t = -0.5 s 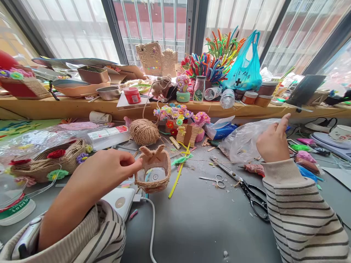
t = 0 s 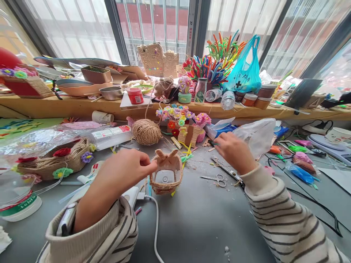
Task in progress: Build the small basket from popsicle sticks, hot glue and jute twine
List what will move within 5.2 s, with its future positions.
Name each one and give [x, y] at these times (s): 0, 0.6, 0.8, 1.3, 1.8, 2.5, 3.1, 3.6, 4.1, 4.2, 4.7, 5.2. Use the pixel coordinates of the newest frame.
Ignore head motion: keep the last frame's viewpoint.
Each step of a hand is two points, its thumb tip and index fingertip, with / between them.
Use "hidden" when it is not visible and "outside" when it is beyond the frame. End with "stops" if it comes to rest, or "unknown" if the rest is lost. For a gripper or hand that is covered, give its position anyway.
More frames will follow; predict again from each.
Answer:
small jute-wrapped basket: [166, 175] [185, 187] stops
wooden popsicle stick: [212, 149] [204, 147] [207, 143] [203, 157] [192, 177] [193, 176] [193, 180] [197, 179] [197, 179] [196, 177] [192, 178] [189, 185]
left hand: [157, 163]/[142, 176] [176, 171]/[165, 186] [178, 171]/[169, 186] [174, 164]/[162, 178] [175, 170]/[175, 172] [187, 172]/[183, 179] [185, 174]/[177, 186] [186, 179]/[180, 187] [186, 178]/[180, 186] [185, 178]/[180, 186] [182, 177]/[180, 185] [175, 181]/[181, 184]
right hand: [216, 143]/[217, 141] [202, 152]/[202, 147] [207, 145]/[207, 141] [221, 163]/[220, 160] [208, 176]/[208, 175] [207, 174]/[208, 175] [208, 175]/[208, 176] [209, 175]/[208, 176] [207, 174]/[206, 175] [207, 172]/[206, 170] [200, 174]/[197, 175] [191, 177]/[190, 181]

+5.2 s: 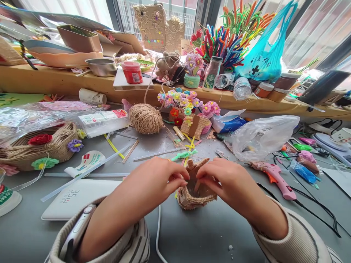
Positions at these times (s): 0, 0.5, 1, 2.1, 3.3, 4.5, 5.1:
left hand: [183, 182]/[189, 185] [183, 175]/[186, 172] [182, 175]/[181, 178] [177, 178]/[179, 180] [181, 177]/[178, 183] [182, 179]/[177, 187] [182, 182]/[181, 188]
right hand: [201, 178]/[198, 181] [192, 176]/[190, 176] [191, 185]/[186, 179] [191, 186]/[183, 175] [190, 186]/[185, 178] [190, 187]/[185, 178] [191, 186]/[182, 171]

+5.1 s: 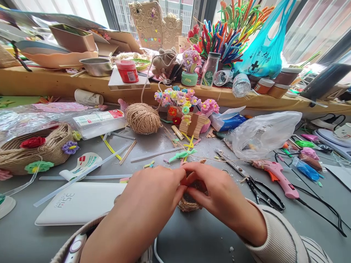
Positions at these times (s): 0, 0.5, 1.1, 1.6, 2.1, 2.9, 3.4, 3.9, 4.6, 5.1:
left hand: [179, 183]/[178, 189] [180, 183]/[179, 186] [174, 182]/[181, 185] [170, 182]/[180, 184] [171, 183]/[181, 186] [172, 183]/[176, 190] [172, 186]/[179, 190] [168, 187]/[176, 189] stops

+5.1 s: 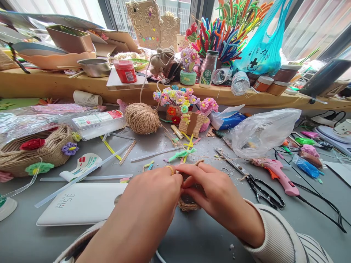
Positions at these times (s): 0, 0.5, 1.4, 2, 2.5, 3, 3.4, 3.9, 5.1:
left hand: [167, 189]/[175, 193] [167, 187]/[176, 190] [172, 186]/[176, 194] [172, 187]/[173, 197] [172, 187]/[175, 196] [169, 187]/[174, 196] [169, 187]/[174, 197] [167, 187]/[175, 192] [168, 184]/[178, 186]
right hand: [185, 188]/[174, 171] [185, 188]/[173, 171] [210, 168]/[203, 151] [254, 133]/[246, 123] [210, 168]/[208, 166] [185, 188]/[183, 189] [184, 188]/[183, 190] stops

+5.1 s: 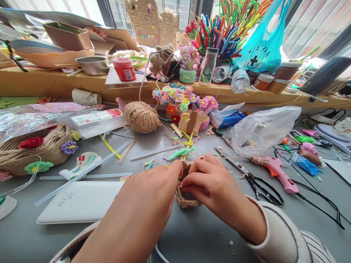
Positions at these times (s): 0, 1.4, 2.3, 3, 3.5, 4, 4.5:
small jute-wrapped basket: [188, 191] [188, 191] [188, 191] [197, 184] [197, 184] [196, 190] [196, 190]
wooden popsicle stick: hidden hidden [187, 136] [183, 140] [188, 148] [172, 134] [175, 130]
pink hot glue gun: [278, 171] [278, 171] [278, 171] [278, 171] [278, 171] [274, 167] [270, 164]
left hand: [168, 181]/[177, 184] [168, 175]/[171, 182] [182, 157]/[180, 157] [178, 150]/[175, 159] [183, 152]/[179, 160] [186, 158]/[163, 161] [177, 142]/[169, 159]
right hand: [184, 185]/[182, 190] [189, 179]/[186, 182] [207, 161]/[204, 148] [203, 167]/[198, 160] [202, 173]/[204, 160] [252, 153]/[253, 153] [267, 171]/[279, 172]

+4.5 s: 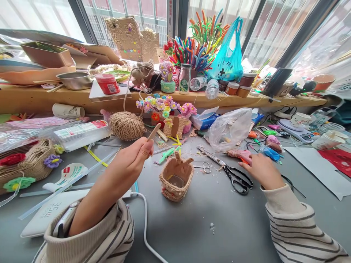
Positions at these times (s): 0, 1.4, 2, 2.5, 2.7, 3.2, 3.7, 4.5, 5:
wooden popsicle stick: [153, 134] [167, 136] [162, 152] stops
pink hot glue gun: [242, 156] [273, 110] [226, 118] [225, 120] [223, 120] [222, 120] [222, 119] [223, 119] [225, 118]
left hand: [155, 143]/[150, 158] [158, 145]/[155, 143] [163, 154]/[164, 153] [163, 155]/[162, 156] [162, 156]/[161, 155] stops
right hand: [240, 162]/[249, 162] [260, 121]/[269, 125] [217, 132]/[230, 133] [217, 133]/[231, 140] [216, 133]/[231, 142] [216, 135]/[229, 139] [215, 135]/[228, 139] [216, 134]/[227, 133] [218, 134]/[228, 133]

